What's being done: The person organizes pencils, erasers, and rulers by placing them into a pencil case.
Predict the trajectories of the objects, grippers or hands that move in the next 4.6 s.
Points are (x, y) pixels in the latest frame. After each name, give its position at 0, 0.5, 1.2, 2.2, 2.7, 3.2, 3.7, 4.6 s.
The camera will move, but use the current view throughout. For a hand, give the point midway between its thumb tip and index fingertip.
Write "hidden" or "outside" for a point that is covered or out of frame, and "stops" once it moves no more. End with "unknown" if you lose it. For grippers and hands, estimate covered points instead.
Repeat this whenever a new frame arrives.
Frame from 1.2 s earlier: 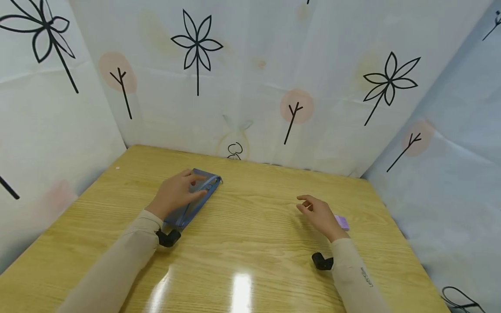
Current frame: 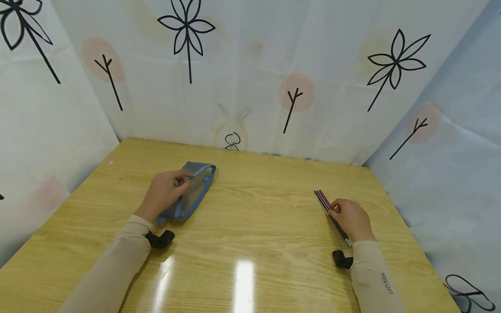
black pencil: (331, 217) (331, 217) (331, 217) (331, 217) (330, 217) (328, 217) (324, 214) (312, 213)
left hand: (190, 180) (184, 175) (181, 173) (181, 173) (182, 173) (182, 173) (183, 173) (188, 174)
right hand: (330, 212) (329, 214) (327, 216) (327, 217) (327, 217) (326, 217) (323, 211) (310, 209)

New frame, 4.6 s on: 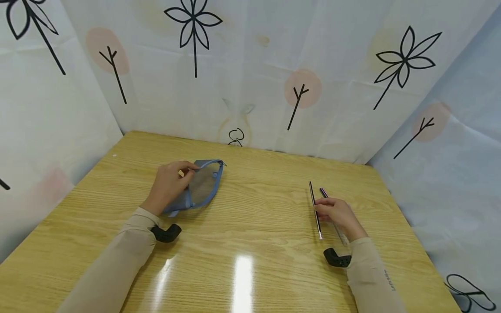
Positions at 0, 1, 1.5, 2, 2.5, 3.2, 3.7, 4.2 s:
blue mesh pencil case: (196, 185) (205, 188) (207, 189) (211, 189) (217, 190) (224, 192) (227, 193) (232, 195)
black pencil: (315, 210) (297, 209) (292, 209) (284, 207) (278, 205) (270, 204) (266, 203) (261, 203)
left hand: (193, 170) (204, 174) (207, 175) (211, 176) (217, 177) (224, 179) (228, 180) (232, 181)
right hand: (314, 206) (295, 205) (290, 205) (283, 202) (276, 201) (268, 199) (264, 199) (260, 199)

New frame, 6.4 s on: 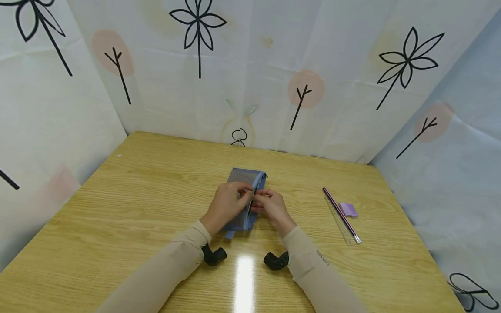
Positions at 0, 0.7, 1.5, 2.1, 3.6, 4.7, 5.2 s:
blue pencil: (341, 216) (341, 216) (341, 216) (341, 216) (341, 216) (329, 201) (331, 201)
right hand: (252, 195) (250, 198) (256, 193) (330, 189) (333, 206) (331, 209) (331, 205)

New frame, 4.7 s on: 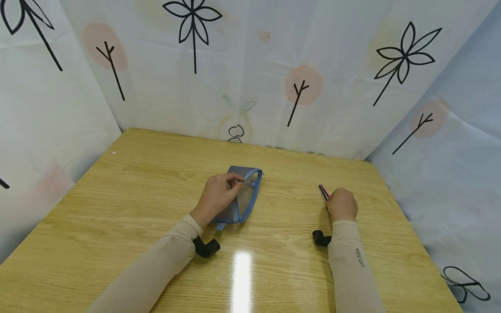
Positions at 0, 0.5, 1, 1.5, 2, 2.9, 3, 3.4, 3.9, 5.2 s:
blue pencil: (326, 197) (328, 198) (328, 206) (318, 204) (312, 200) (303, 199) (302, 199) (299, 199) (292, 199) (276, 200)
right hand: (328, 205) (328, 201) (323, 200) (316, 195) (311, 191) (303, 189) (302, 189) (300, 189) (292, 190) (276, 190)

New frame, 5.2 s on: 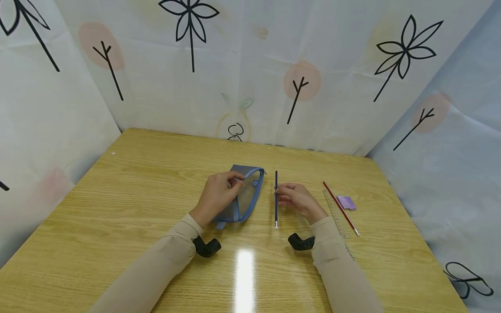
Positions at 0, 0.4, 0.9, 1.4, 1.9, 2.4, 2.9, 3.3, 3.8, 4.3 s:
blue pencil: (276, 199) (272, 199) (267, 198) (262, 197) (260, 200) (255, 199) (256, 196) (255, 196) (252, 197) (251, 198)
right hand: (276, 189) (272, 189) (268, 188) (262, 187) (259, 189) (258, 188) (258, 186) (258, 186) (254, 190) (251, 190)

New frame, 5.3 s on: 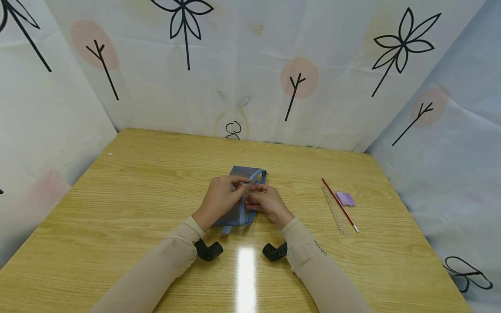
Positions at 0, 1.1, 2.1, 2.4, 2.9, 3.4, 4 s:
red pencil: (341, 205) (341, 205) (341, 205) (327, 191) stops
right hand: (247, 193) (284, 179) (335, 193) (335, 198) (336, 198) (336, 199) (331, 196)

